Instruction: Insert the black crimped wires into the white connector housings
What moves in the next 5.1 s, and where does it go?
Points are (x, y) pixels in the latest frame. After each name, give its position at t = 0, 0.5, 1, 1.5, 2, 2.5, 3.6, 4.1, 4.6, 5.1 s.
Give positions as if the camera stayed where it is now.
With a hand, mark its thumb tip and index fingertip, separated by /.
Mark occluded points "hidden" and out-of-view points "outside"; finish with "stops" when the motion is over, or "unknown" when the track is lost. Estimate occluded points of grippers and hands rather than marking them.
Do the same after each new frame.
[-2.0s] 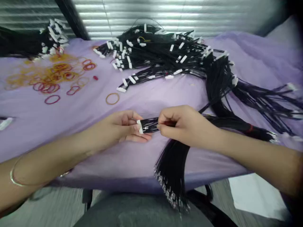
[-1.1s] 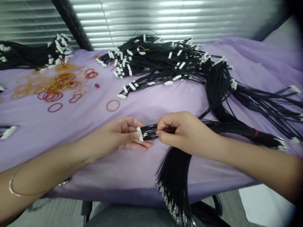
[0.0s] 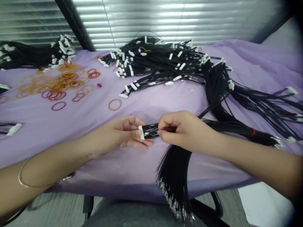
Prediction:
right hand: (162, 136)/(166, 139) (162, 134)/(165, 138) (162, 135)/(165, 139) (161, 135)/(161, 139) (157, 134)/(157, 139) (150, 130)/(153, 137) (157, 140)/(151, 142) (157, 127)/(155, 132) (157, 128)/(156, 132) (159, 134)/(161, 136)

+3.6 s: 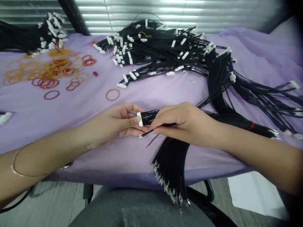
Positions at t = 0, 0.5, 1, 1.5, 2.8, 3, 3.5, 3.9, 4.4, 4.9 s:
black wire harness with white connector: (149, 118) (147, 120) (147, 119) (148, 121) (148, 123) (148, 123) (148, 124) stops
left hand: (147, 122)/(144, 116) (147, 122)/(144, 118) (146, 122)/(143, 118) (147, 125)/(146, 121) (146, 125)/(144, 120) (146, 125)/(145, 120) (147, 126)/(144, 122) (147, 126)/(144, 123) stops
right hand: (156, 131)/(150, 133) (157, 117)/(154, 122) (157, 119)/(155, 123) (158, 125)/(161, 127) (156, 121)/(158, 126) (156, 121)/(157, 125) (156, 122)/(157, 126) (156, 122)/(157, 128) (153, 123)/(154, 129) (153, 124)/(155, 129)

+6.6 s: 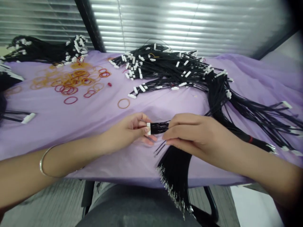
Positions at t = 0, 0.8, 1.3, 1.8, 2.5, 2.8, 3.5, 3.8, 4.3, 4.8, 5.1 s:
black wire harness with white connector: (158, 127) (157, 129) (155, 129) (155, 129) (156, 129) (155, 128) (155, 128) (156, 130) (191, 86) (244, 55) (182, 110)
left hand: (152, 131)/(152, 126) (155, 131)/(152, 126) (153, 130)/(151, 124) (153, 132)/(153, 125) (154, 131)/(152, 125) (154, 130)/(151, 124) (155, 130)/(152, 124) (155, 134)/(152, 127) (164, 183)/(178, 149) (169, 202)/(182, 167) (168, 203)/(181, 167)
right hand: (167, 142)/(160, 140) (163, 129)/(164, 130) (160, 129)/(161, 131) (163, 145)/(163, 146) (163, 126)/(164, 127) (161, 130)/(163, 130) (160, 128)/(161, 129) (158, 129)/(159, 129) (182, 97)/(189, 100) (224, 109)/(219, 96) (210, 113)/(205, 107)

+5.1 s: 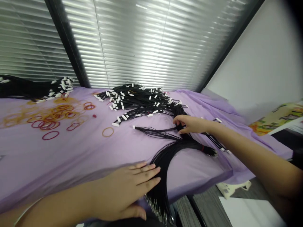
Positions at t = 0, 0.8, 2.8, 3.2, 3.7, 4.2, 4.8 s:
sparse black wire harness with white connector: hidden hidden hidden hidden (123, 134) (126, 143) (138, 122)
thin black wire harness with white connector: hidden hidden hidden hidden (139, 118) (153, 69) hidden
left hand: (151, 219)/(160, 182) (149, 212)/(162, 182) (135, 148)/(141, 150) (123, 129)/(139, 137) (123, 130)/(128, 126) (131, 140)/(134, 139) (119, 127)/(123, 128)

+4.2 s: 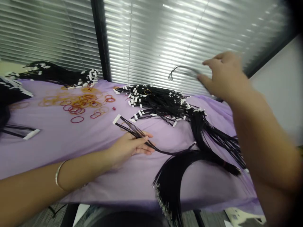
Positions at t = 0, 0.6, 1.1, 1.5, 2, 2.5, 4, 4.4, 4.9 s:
sparse black wire harness with white connector: (144, 139) (157, 120) (165, 133) (167, 138) (166, 141) (163, 141) (158, 146) stops
few loose black crimped wires: hidden hidden hidden hidden (159, 164) (163, 157) (160, 149) stops
left hand: (149, 137)/(153, 137) (138, 122)/(142, 124) (147, 132)/(150, 135) (153, 144)/(155, 137) (154, 149)/(158, 145) (154, 149)/(156, 146) (157, 149)/(156, 148) stops
right hand: (201, 73)/(202, 65) (192, 120)/(178, 116) (169, 172)/(175, 180) (169, 178)/(171, 181) (163, 163)/(159, 163) (162, 158)/(160, 161) (163, 150)/(162, 154) (164, 150)/(165, 154) (163, 151)/(164, 155)

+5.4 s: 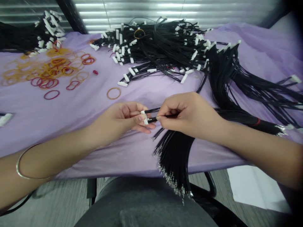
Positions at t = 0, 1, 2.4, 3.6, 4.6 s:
sparse black wire harness with white connector: (152, 115) (148, 112) (154, 108) (154, 113) (154, 115)
few loose black crimped wires: (157, 118) (150, 117) (158, 122) (159, 115) (157, 116)
left hand: (152, 118)/(153, 117) (149, 117)/(151, 116) (149, 112)/(148, 111) (152, 116)/(153, 115) (154, 118)/(155, 119)
right hand: (159, 121)/(162, 126) (151, 118)/(156, 124) (162, 122)/(160, 124) (165, 117)/(167, 119) (162, 119)/(164, 121)

